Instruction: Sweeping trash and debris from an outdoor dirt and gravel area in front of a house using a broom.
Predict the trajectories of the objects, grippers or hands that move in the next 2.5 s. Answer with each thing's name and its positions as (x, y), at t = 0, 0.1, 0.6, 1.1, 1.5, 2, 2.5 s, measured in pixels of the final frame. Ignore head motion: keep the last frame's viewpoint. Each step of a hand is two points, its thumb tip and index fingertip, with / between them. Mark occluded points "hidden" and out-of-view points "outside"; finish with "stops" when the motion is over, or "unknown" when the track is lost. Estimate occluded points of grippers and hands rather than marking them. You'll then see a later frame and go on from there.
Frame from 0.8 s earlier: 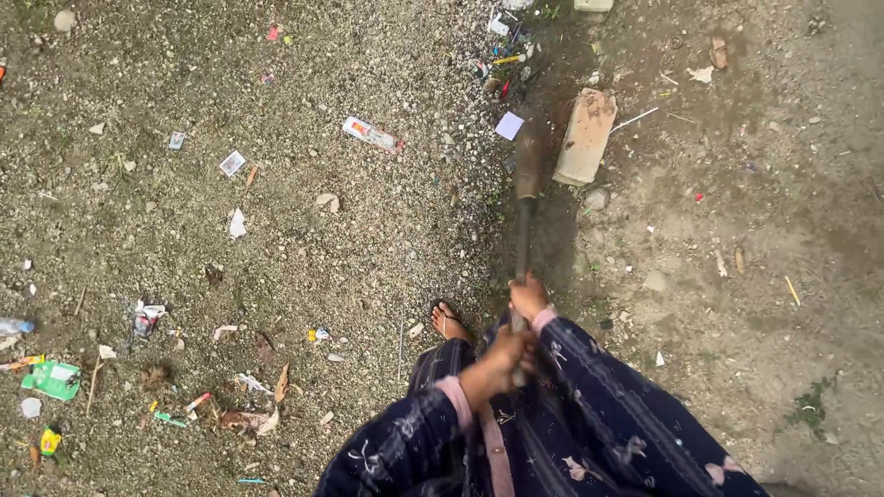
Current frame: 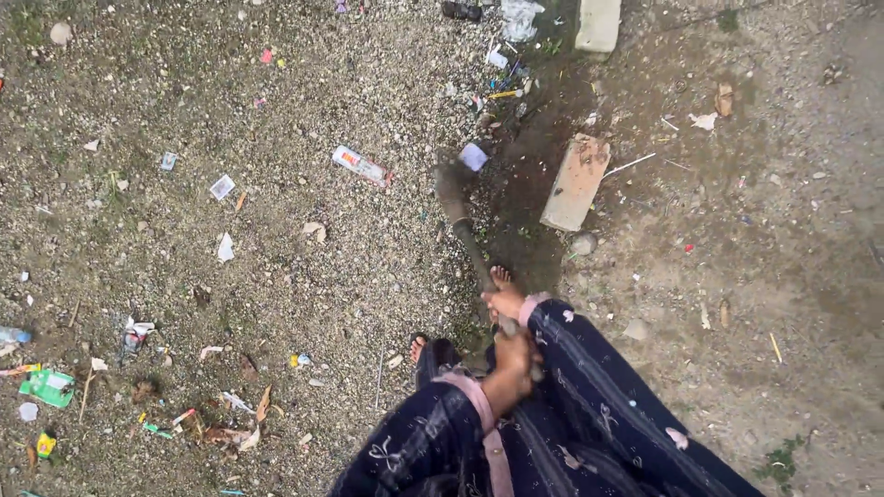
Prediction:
long-handled stick broom: (474, 254) (464, 250) (532, 197) (581, 143) (493, 140) (442, 36) outside
pale lavender square of paper: (472, 156) (444, 145) (418, 132) stops
left hand: (533, 330)/(527, 333) (554, 336)/(539, 334) (580, 260)/(577, 261) (582, 229)/(583, 226) (535, 202)/(529, 207) (455, 140)/(450, 137) (473, 91)/(455, 77)
right hand: (484, 295)/(485, 281) (492, 300)/(487, 275) (532, 228)/(532, 226) (560, 189)/(565, 185) (501, 177)/(504, 175) (434, 106)/(441, 89) (457, 82)/(451, 82)

